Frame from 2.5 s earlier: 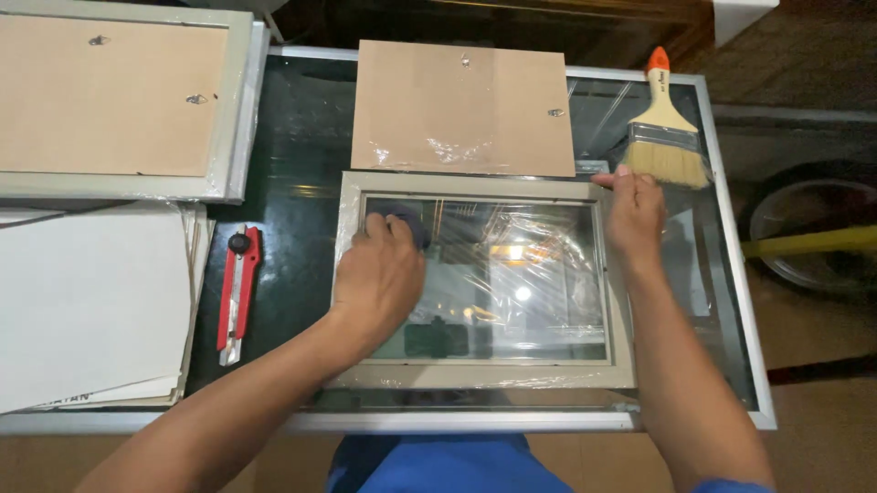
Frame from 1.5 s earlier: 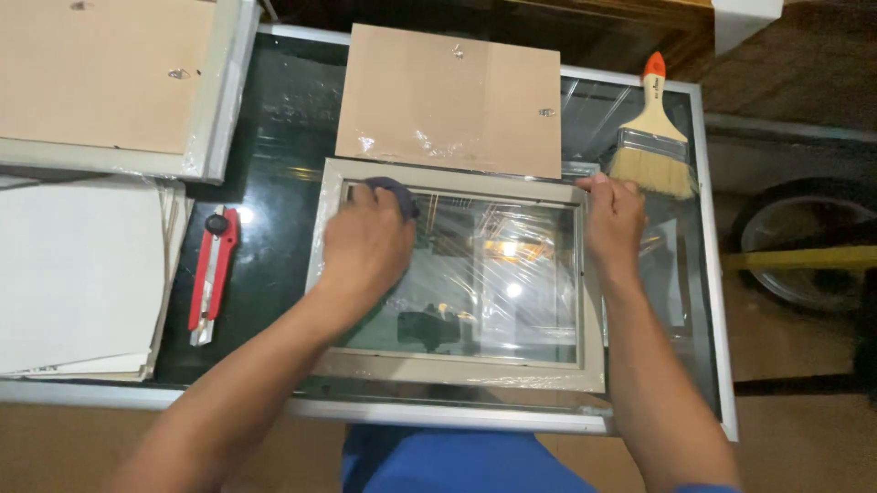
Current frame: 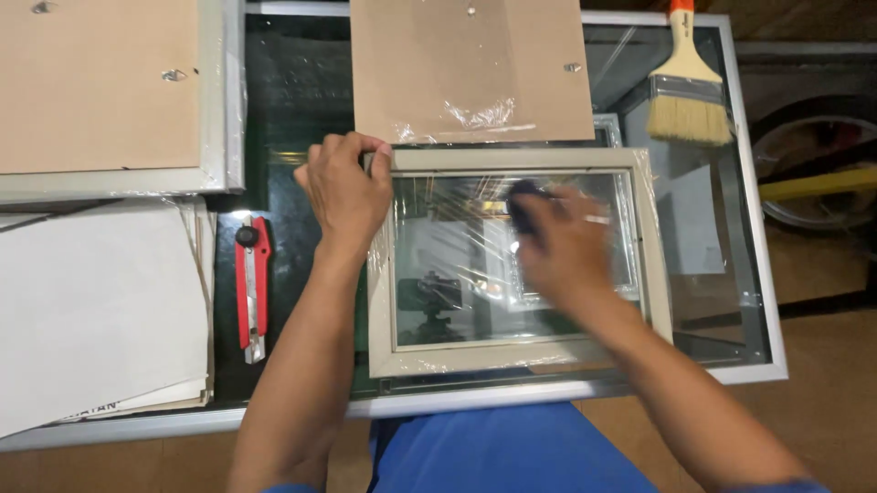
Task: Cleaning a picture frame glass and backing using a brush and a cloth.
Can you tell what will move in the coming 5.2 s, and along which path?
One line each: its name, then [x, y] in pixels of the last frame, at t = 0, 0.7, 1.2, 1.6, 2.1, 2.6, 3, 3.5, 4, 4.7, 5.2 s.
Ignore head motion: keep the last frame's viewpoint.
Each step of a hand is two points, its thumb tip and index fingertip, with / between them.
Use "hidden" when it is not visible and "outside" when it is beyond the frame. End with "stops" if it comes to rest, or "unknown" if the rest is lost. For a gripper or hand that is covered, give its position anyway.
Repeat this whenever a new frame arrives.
dark blue cloth: [526, 208] [408, 231] [590, 270] [455, 251] [430, 215] [602, 209] [409, 190] [545, 311] [432, 274] [470, 241] [584, 229]
right hand: [524, 247]/[520, 198] [416, 259]/[404, 229] [592, 303]/[585, 279] [468, 282]/[451, 249] [424, 240]/[420, 218] [601, 211]/[609, 197] [404, 211]/[401, 199] [566, 333]/[554, 333] [441, 311]/[436, 301] [472, 268]/[467, 218] [582, 226]/[597, 191]

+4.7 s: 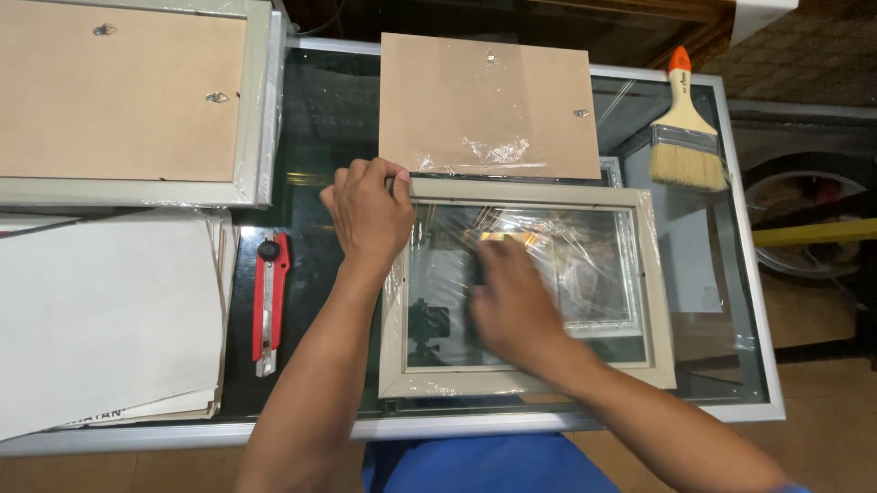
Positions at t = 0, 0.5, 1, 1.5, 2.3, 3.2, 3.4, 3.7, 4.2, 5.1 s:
dark blue cloth: [484, 267] [592, 262] [472, 236] [458, 234] [420, 226] [427, 251] [440, 299] [597, 297] [492, 309] [581, 269]
right hand: [484, 293]/[482, 244] [591, 259]/[606, 226] [474, 262]/[477, 217] [448, 261]/[458, 216] [412, 257]/[418, 212] [423, 254]/[419, 221] [454, 321]/[432, 290] [596, 301]/[599, 268] [493, 334]/[488, 294] [576, 265]/[590, 237]

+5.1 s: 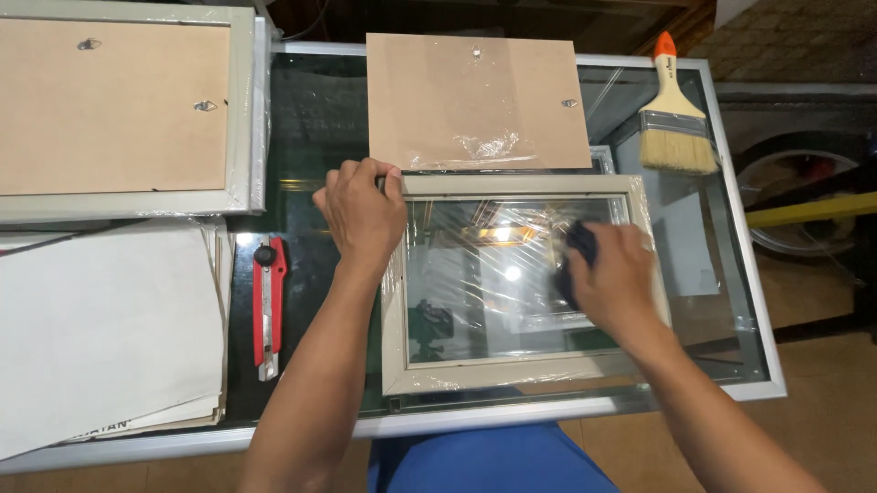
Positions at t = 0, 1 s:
dark blue cloth: [577, 260] [419, 253]
right hand: [573, 256]/[585, 229] [410, 265]/[416, 232]

